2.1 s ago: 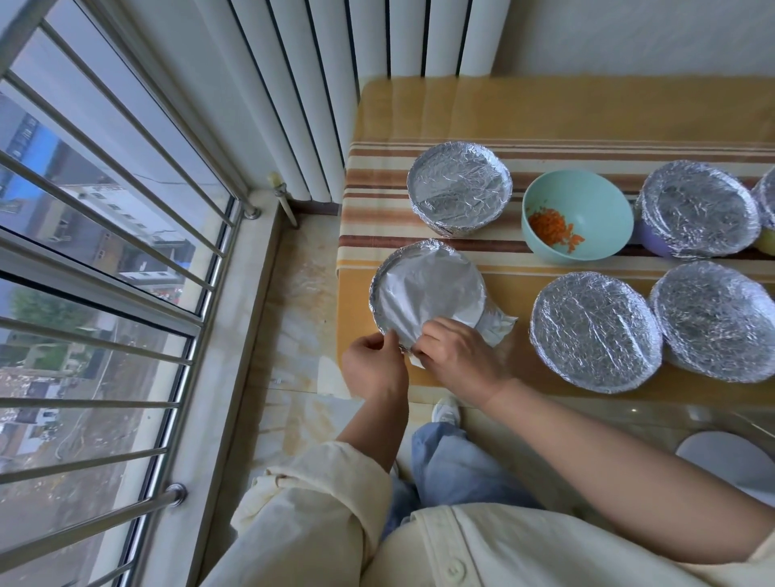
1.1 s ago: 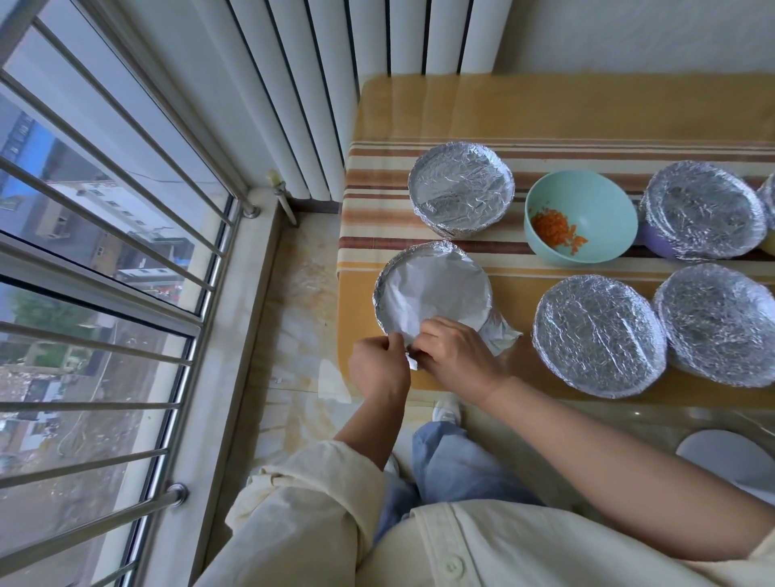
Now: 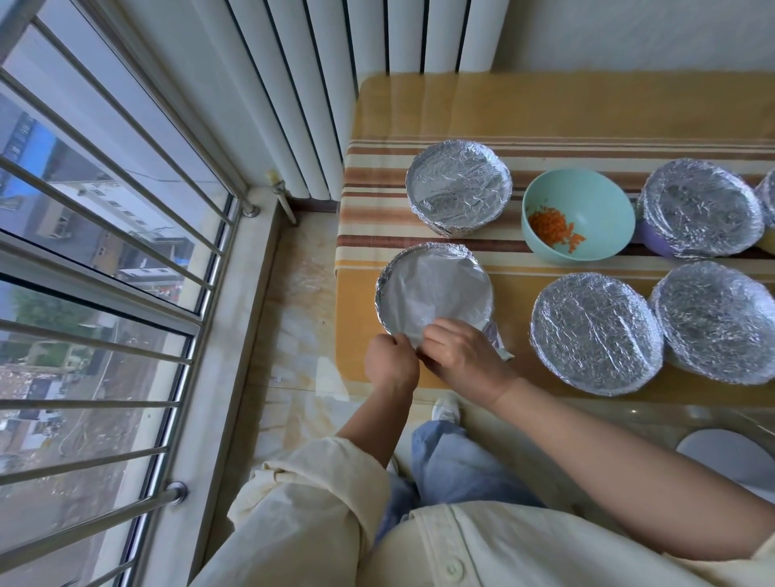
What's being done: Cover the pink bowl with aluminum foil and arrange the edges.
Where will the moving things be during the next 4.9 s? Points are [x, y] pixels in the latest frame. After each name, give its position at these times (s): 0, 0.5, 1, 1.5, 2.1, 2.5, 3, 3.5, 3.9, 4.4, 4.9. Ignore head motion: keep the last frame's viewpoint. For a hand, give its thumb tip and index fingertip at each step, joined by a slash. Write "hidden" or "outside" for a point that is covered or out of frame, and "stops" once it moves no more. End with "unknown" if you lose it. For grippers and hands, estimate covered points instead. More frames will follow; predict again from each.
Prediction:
left hand: [394, 339]/[407, 355] [391, 337]/[400, 347] [410, 331]/[414, 354] [398, 337]/[414, 357] [392, 329]/[402, 351] [401, 338]/[415, 360] [390, 328]/[395, 350] [396, 323]/[394, 360] [400, 341]/[400, 359] [386, 330]/[390, 345] [401, 336]/[396, 341]

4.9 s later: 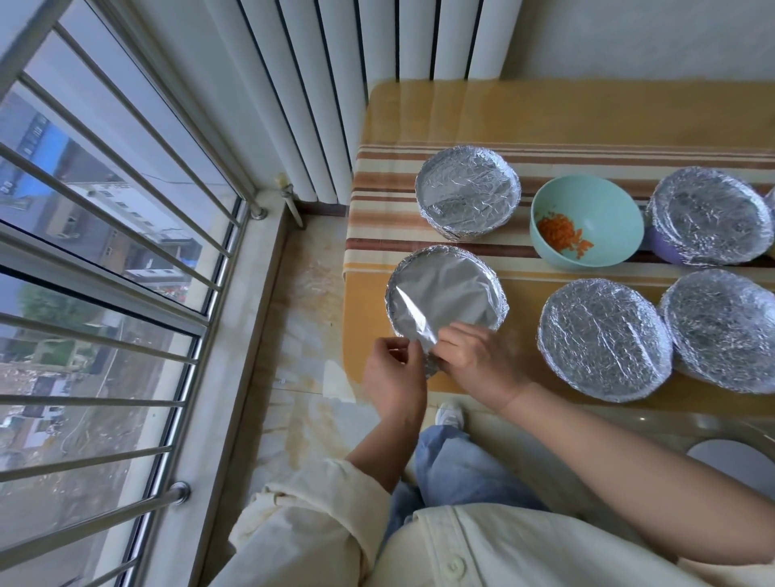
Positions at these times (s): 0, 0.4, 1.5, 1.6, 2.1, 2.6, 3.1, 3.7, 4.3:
pink bowl covered with smooth foil: [446, 301] [446, 301] [451, 302] [453, 301] [452, 300] [449, 300] [449, 297] [451, 299] [430, 321]
left hand: [409, 339]/[404, 344] [418, 338]/[416, 345] [399, 325]/[410, 345] [394, 327]/[406, 346] [416, 321]/[397, 325] [408, 327]/[401, 331] [413, 344]/[430, 362] [407, 338]/[419, 342] [378, 297]/[395, 311]
right hand: [445, 355]/[449, 363] [433, 350]/[446, 357] [442, 353]/[447, 359] [443, 353]/[445, 359] [433, 351]/[442, 354] [446, 350]/[457, 353] [439, 341]/[453, 352] [443, 346]/[449, 353] [470, 278]/[460, 266]

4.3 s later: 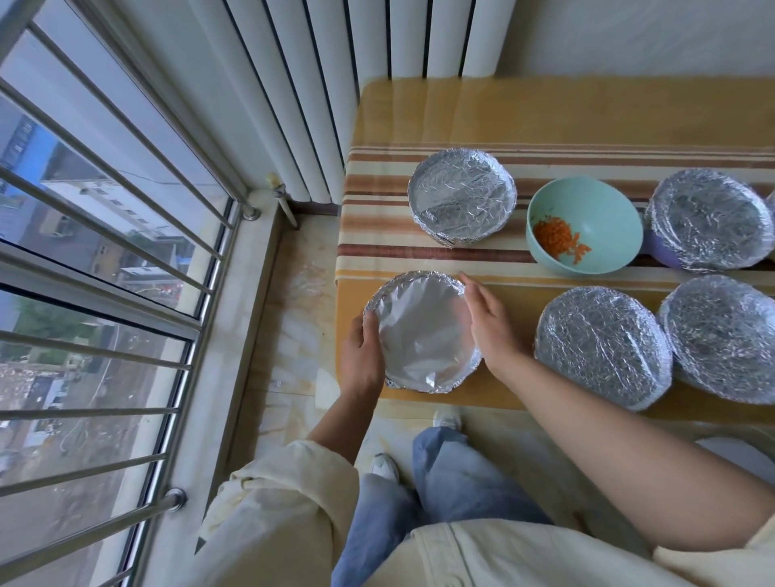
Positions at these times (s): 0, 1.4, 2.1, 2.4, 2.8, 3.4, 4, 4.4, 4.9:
pink bowl covered with smooth foil: [424, 332] [425, 340] [430, 351] [436, 354] [404, 330] [415, 333] stops
left hand: [370, 308]/[388, 321] [368, 301]/[383, 315] [379, 301]/[386, 310] [385, 305]/[393, 313] [340, 310]/[357, 323] [354, 299]/[349, 307] [356, 300]/[372, 297] stops
right hand: [465, 287]/[455, 274] [427, 273]/[415, 265] [409, 284]/[394, 282] [410, 292]/[400, 298] [444, 283]/[436, 281] [436, 278]/[441, 299] [447, 288]/[444, 309] [442, 282]/[431, 284] [423, 272]/[422, 291]

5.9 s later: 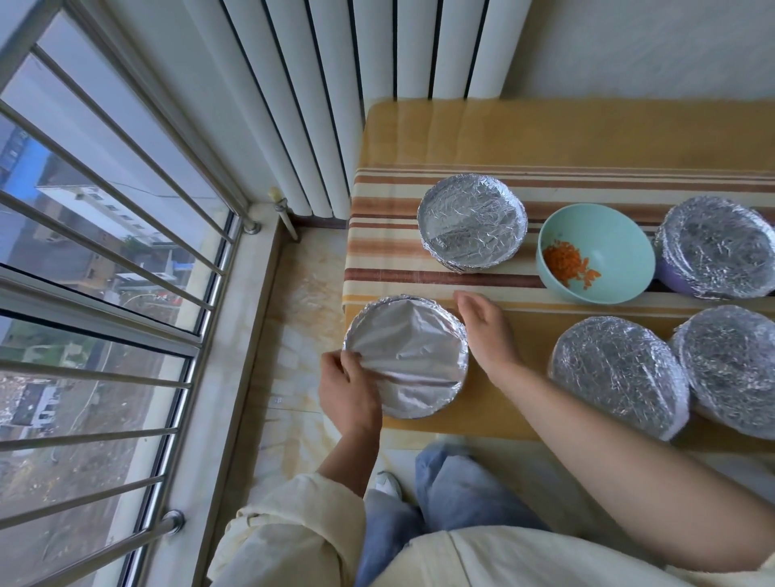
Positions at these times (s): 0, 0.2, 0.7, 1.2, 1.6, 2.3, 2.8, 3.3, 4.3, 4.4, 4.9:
left hand: [339, 352]/[352, 361] [356, 324]/[351, 316] [356, 326]/[370, 317] [359, 328]/[375, 322] [355, 334]/[376, 334] [349, 340]/[369, 344] [352, 336]/[373, 341] [354, 334]/[374, 338] stops
right hand: [459, 298]/[452, 291] [460, 314]/[453, 308] [454, 309]/[445, 303] [453, 312]/[446, 304] [455, 310]/[452, 307] [474, 338]/[457, 355] [460, 299]/[453, 293] [440, 305]/[434, 320] [448, 305]/[443, 311] [451, 300]/[451, 312] [446, 309]/[450, 309]

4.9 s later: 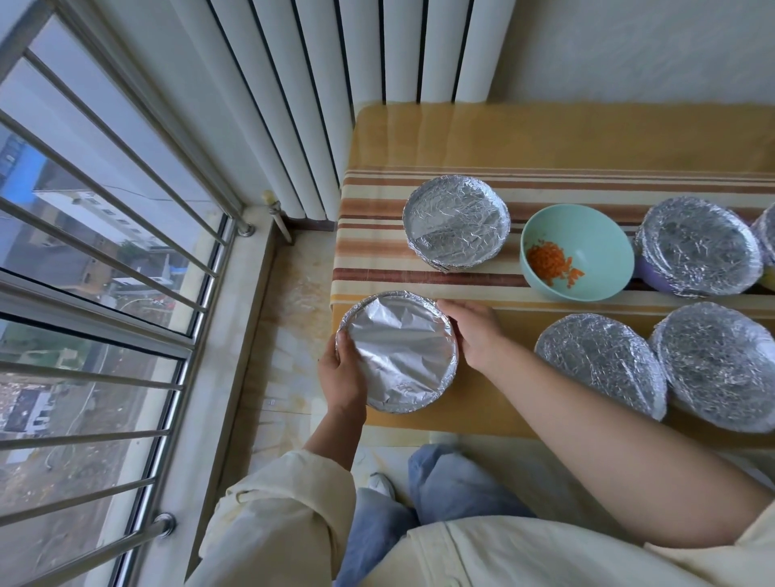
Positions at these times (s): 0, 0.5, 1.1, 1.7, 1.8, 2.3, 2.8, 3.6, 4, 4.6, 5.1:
pink bowl covered with smooth foil: [397, 351] [397, 353] [398, 350] [411, 327] [410, 324] [415, 325] [415, 325] [427, 310] [470, 291] [532, 285] [571, 241]
light green bowl with chopped carrots: [576, 253] [576, 253] [576, 253] [579, 252] [580, 251] [579, 228] [394, 301] [296, 347] [334, 356] [404, 377] [400, 361]
left hand: [341, 333]/[358, 332] [341, 331]/[360, 331] [342, 331]/[361, 328] [361, 310]/[380, 306] [362, 309]/[381, 306] [365, 321]/[363, 325] [362, 322]/[364, 303] [281, 385]/[297, 366] [303, 384]/[318, 369] [373, 391]/[382, 395] [432, 293]/[441, 279]
right hand: [431, 307]/[434, 307] [429, 310]/[428, 302] [436, 294]/[425, 300] [545, 275]/[524, 274] [544, 276]/[525, 273] [570, 284]/[540, 274] [446, 340]/[423, 347] [435, 369]/[432, 348] [479, 359]/[467, 343] [540, 357]/[525, 343] [591, 302]/[580, 287]

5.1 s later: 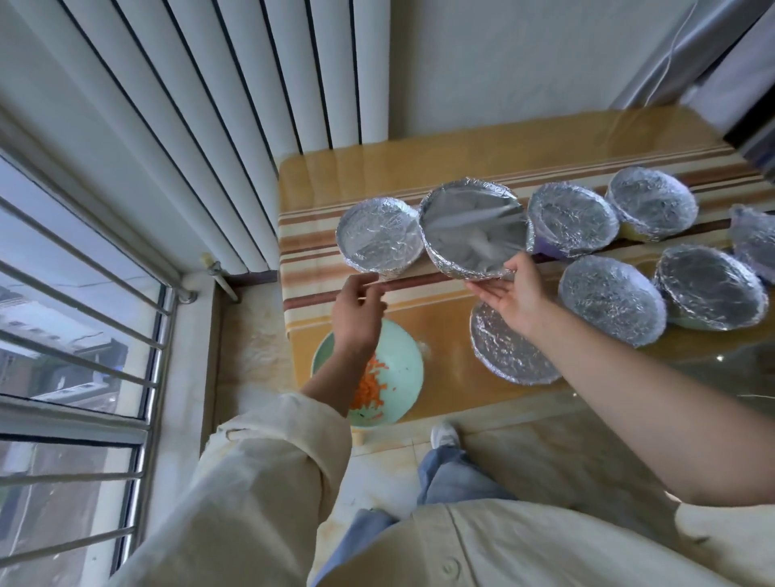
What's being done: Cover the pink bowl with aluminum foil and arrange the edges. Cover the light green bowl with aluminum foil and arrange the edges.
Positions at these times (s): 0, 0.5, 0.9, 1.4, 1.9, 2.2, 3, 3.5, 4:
light green bowl with chopped carrots: [369, 372] [369, 372] [369, 372] [369, 372] [369, 372] [370, 371] [389, 352] stops
left hand: [371, 291]/[377, 278] [464, 238]/[467, 241] [445, 259]/[441, 257] [444, 255]/[444, 258] [367, 288]/[371, 291] [325, 374]/[319, 377] [500, 322]/[507, 314] [609, 283]/[590, 271] [687, 258]/[674, 243]
right hand: [498, 269]/[488, 261] [499, 241]/[489, 240] [500, 235]/[496, 245] [509, 235]/[501, 247] [421, 278]/[412, 270] [415, 342]/[399, 332] [587, 298]/[585, 276] [663, 295]/[648, 273] [728, 258]/[721, 251]

